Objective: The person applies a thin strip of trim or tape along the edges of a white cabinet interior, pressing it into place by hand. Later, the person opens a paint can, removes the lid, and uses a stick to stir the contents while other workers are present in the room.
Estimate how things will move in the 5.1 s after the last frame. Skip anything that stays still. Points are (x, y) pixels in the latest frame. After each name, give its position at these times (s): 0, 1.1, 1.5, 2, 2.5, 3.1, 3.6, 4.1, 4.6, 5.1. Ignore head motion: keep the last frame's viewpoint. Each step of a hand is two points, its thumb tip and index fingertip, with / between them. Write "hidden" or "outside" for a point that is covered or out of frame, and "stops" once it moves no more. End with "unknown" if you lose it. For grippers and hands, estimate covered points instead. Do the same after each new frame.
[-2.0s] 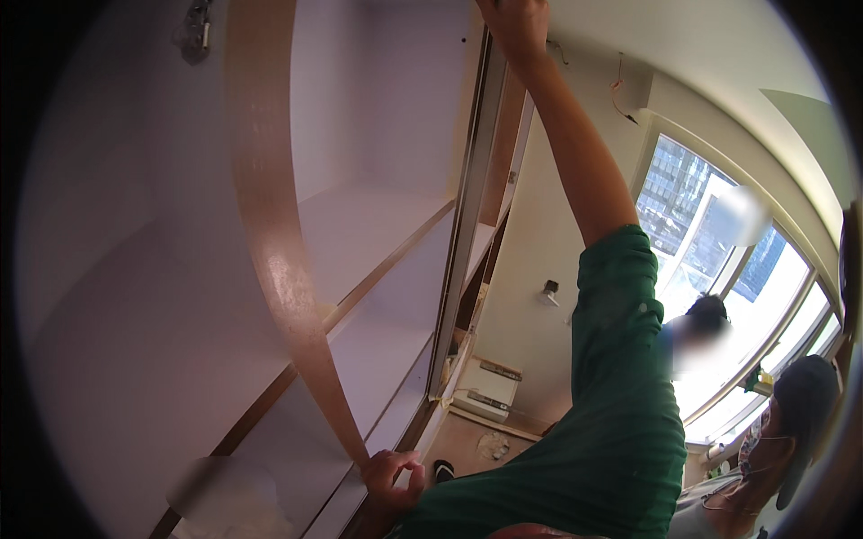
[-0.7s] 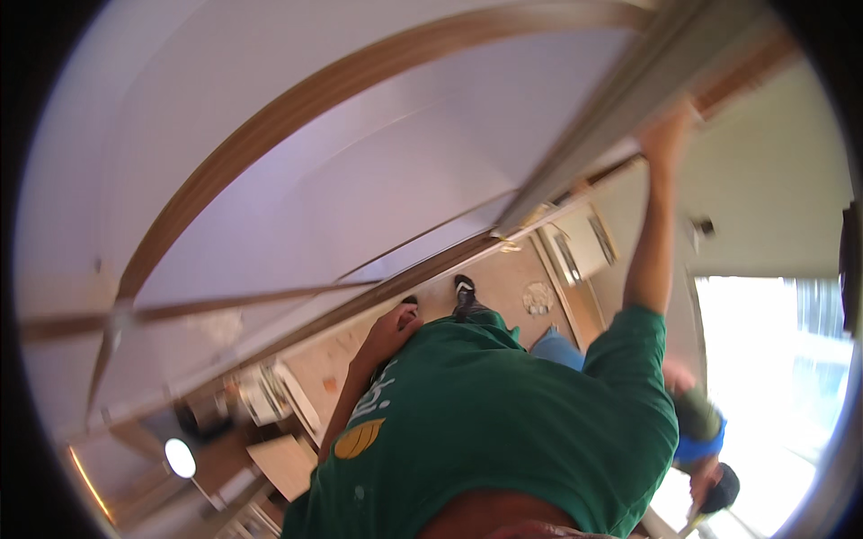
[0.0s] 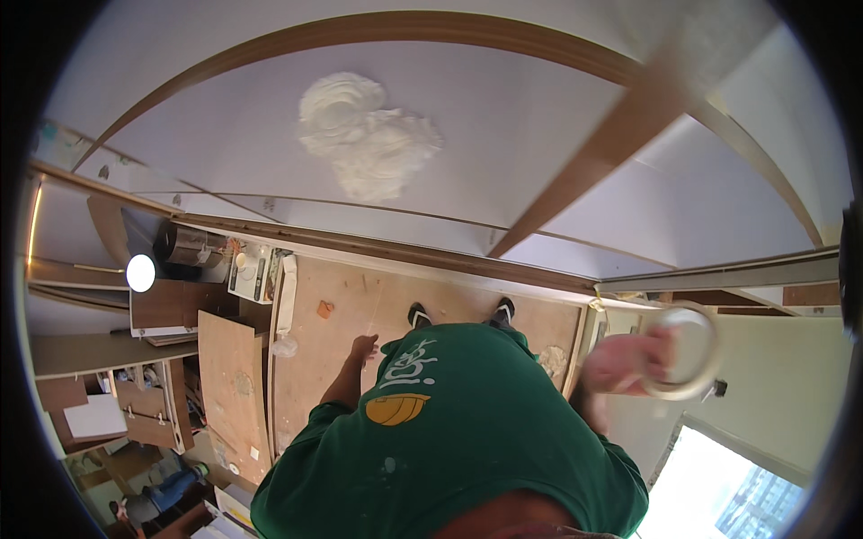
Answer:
roll of masking tape: (680, 353) (365, 176) (365, 176) hidden hidden hidden hidden hidden hidden hidden
left hand: (378, 333)/(377, 341) (403, 386)/(423, 379) (378, 418)/(390, 418) (385, 463)/(394, 455) (366, 435)/(366, 426) (374, 511)/(375, 506) unknown
right hand: (649, 353)/(670, 334) (293, 288)/(283, 280) (334, 331)/(330, 319) (310, 337)/(315, 329) (210, 414)/(212, 409) (269, 454)/(270, 449) (263, 449)/(265, 443) (257, 496)/(259, 493) (290, 524)/(292, 520) (318, 520)/(319, 516)

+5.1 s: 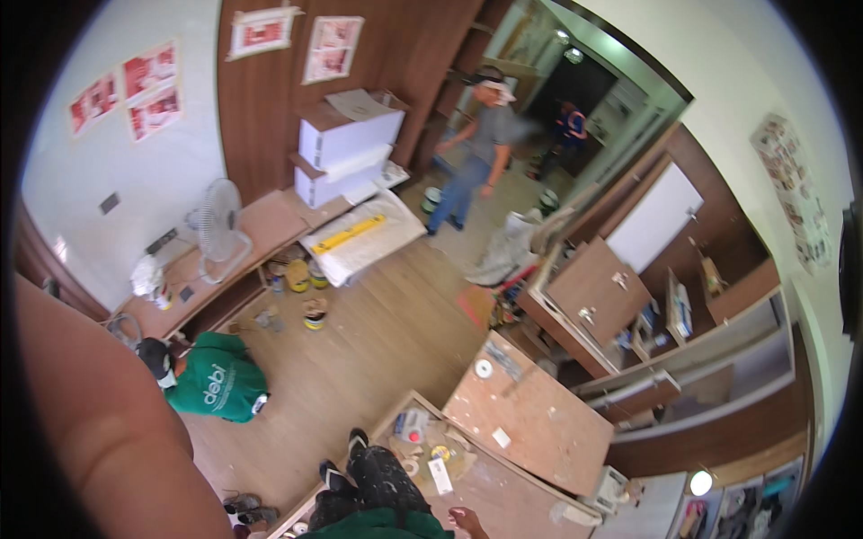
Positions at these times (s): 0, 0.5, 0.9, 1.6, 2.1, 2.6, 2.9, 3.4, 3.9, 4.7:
yellow-brown sandpaper sheet: (297, 272) (297, 272) (297, 272) (297, 272) (297, 272) (297, 272) (297, 272) (297, 272) (309, 273) (290, 234)
right hand: (450, 510)/(449, 509) (430, 496)/(427, 498) (451, 462)/(453, 460) (417, 399)/(414, 403) (408, 304)/(408, 306) (351, 292)/(356, 288) (344, 294)/(348, 293) (322, 283)/(321, 272) (321, 282)/(317, 276) (312, 276)/(317, 264)

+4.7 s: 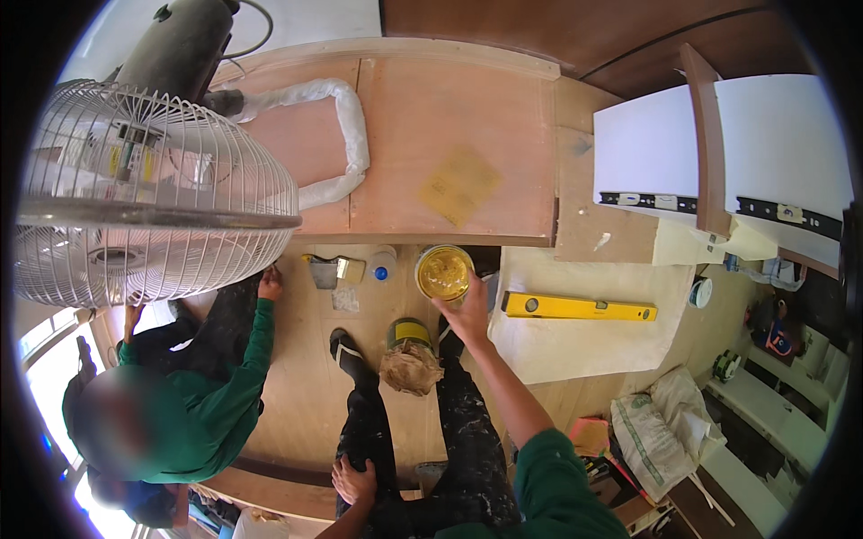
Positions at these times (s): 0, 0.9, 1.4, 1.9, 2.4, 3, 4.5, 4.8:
yellow and green paint can: (444, 274) (428, 283) (434, 383) (426, 482) (350, 533) outside (294, 462) (314, 470)
gold paint can lid: (444, 274) (445, 283) (480, 382) (465, 538) outside outside hidden outside
left hand: (368, 464)/(343, 457) (367, 460)/(343, 453) (373, 441)/(359, 436) (353, 442)/(394, 416) (275, 494)/(320, 474) (274, 501)/(324, 505) (218, 479)/(260, 450) (232, 478)/(273, 460)
right hand: (437, 298)/(470, 269) (432, 312)/(456, 253) (456, 424)/(507, 343) outside/(481, 537) outside unknown

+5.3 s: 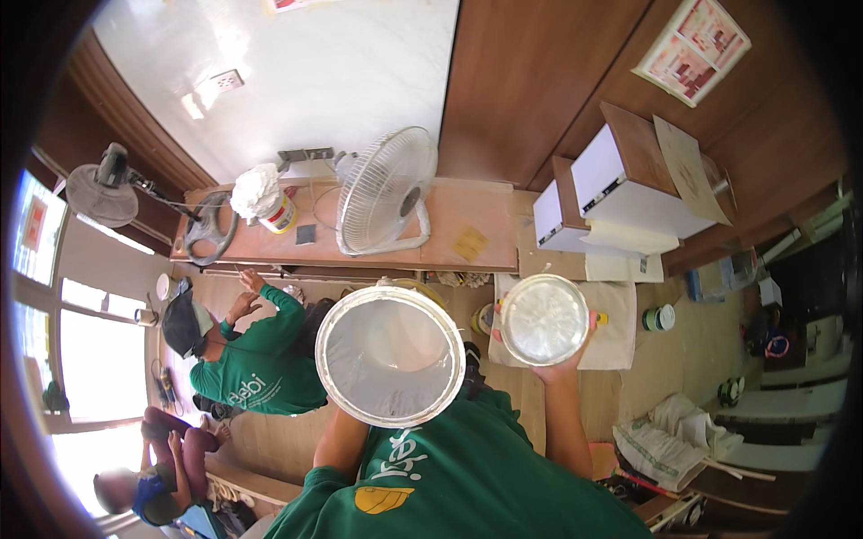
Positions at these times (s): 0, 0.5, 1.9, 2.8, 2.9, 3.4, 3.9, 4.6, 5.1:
yellow and green paint can: (391, 354) (385, 328) (392, 442) outside outside outside outside outside outside
gold paint can lid: (545, 321) (564, 326) (457, 345) outside outside outside outside outside outside
left hand: (356, 325)/(385, 315) (369, 323)/(397, 311) (388, 479)/(380, 460) outside/(360, 538) outside outside/(294, 536) outside outside/(371, 538) (400, 458)/(396, 454)
right hand: (598, 312)/(538, 283) (616, 321)/(568, 292) (477, 300)/(411, 327) outside outside outside outside outside outside

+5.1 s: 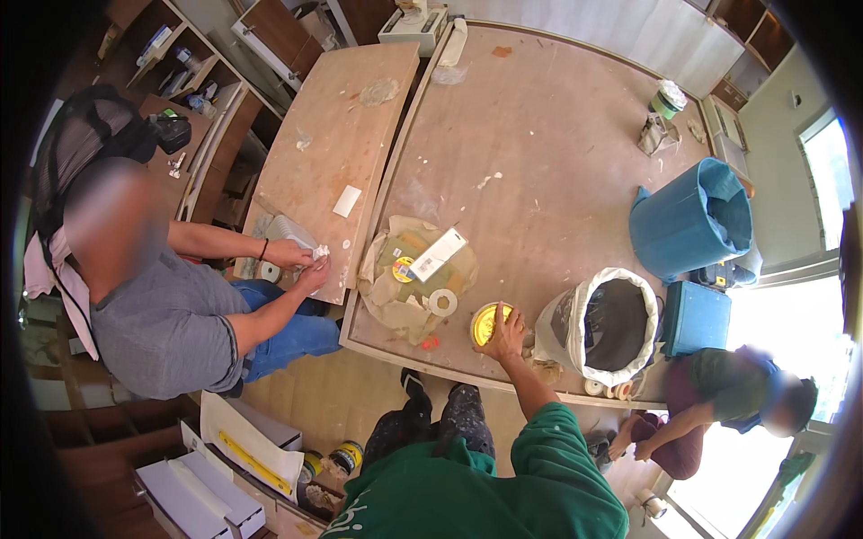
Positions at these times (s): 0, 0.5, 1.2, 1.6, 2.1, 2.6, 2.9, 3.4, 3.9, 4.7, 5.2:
yellow and green paint can: (492, 330) (485, 345) (488, 354) stops
gold paint can lid: (492, 325) (486, 345) (492, 356) stops
left hand: (348, 478)/(351, 482) (359, 442)/(361, 447) (363, 500)/(367, 501) (401, 521)/(403, 519) (400, 483)/(404, 477) (393, 500)/(398, 493) (362, 467)/(380, 463) (332, 418)/(361, 428) (334, 420)/(358, 426) (335, 427)/(357, 429) (333, 422)/(354, 420)
right hand: (478, 350)/(504, 304) (473, 364)/(496, 321) (468, 414)/(486, 406) (392, 380)/(403, 372) (286, 399)/(287, 397) (284, 449)/(287, 441) (316, 455)/(312, 446) (328, 450)/(327, 448) (324, 444)/(324, 442) (312, 435)/(311, 433) (315, 442)/(309, 434)

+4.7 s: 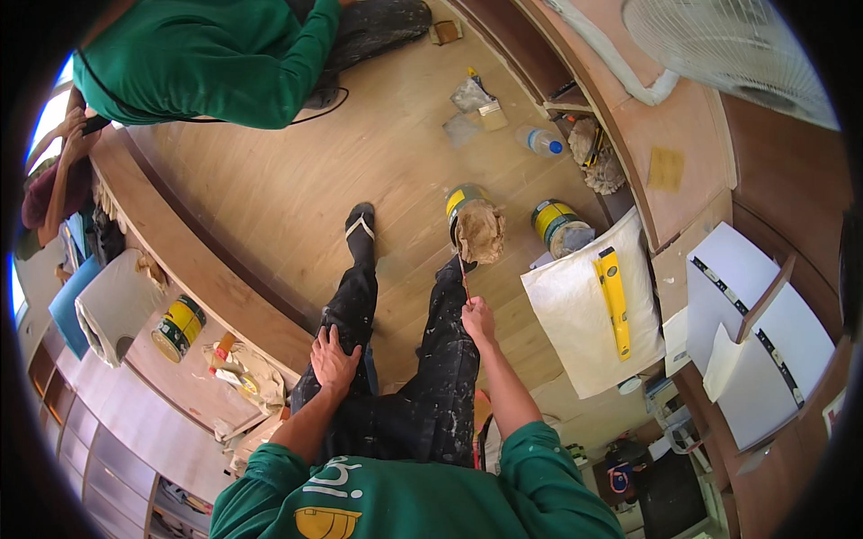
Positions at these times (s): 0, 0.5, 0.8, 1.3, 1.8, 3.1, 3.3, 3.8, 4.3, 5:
thin stirring stick: (464, 279) (468, 272) (472, 285) (471, 294) (471, 290) (474, 294) (464, 312) (471, 319) (405, 291) (365, 342)
right hand: (466, 303)/(470, 301) (471, 293)/(474, 301) (473, 303)/(474, 316) (473, 319)/(475, 333) (475, 315)/(474, 329) (475, 319)/(471, 334) (470, 345)/(460, 358) (458, 383)/(441, 383) (506, 295)/(504, 290) (552, 229)/(567, 243)

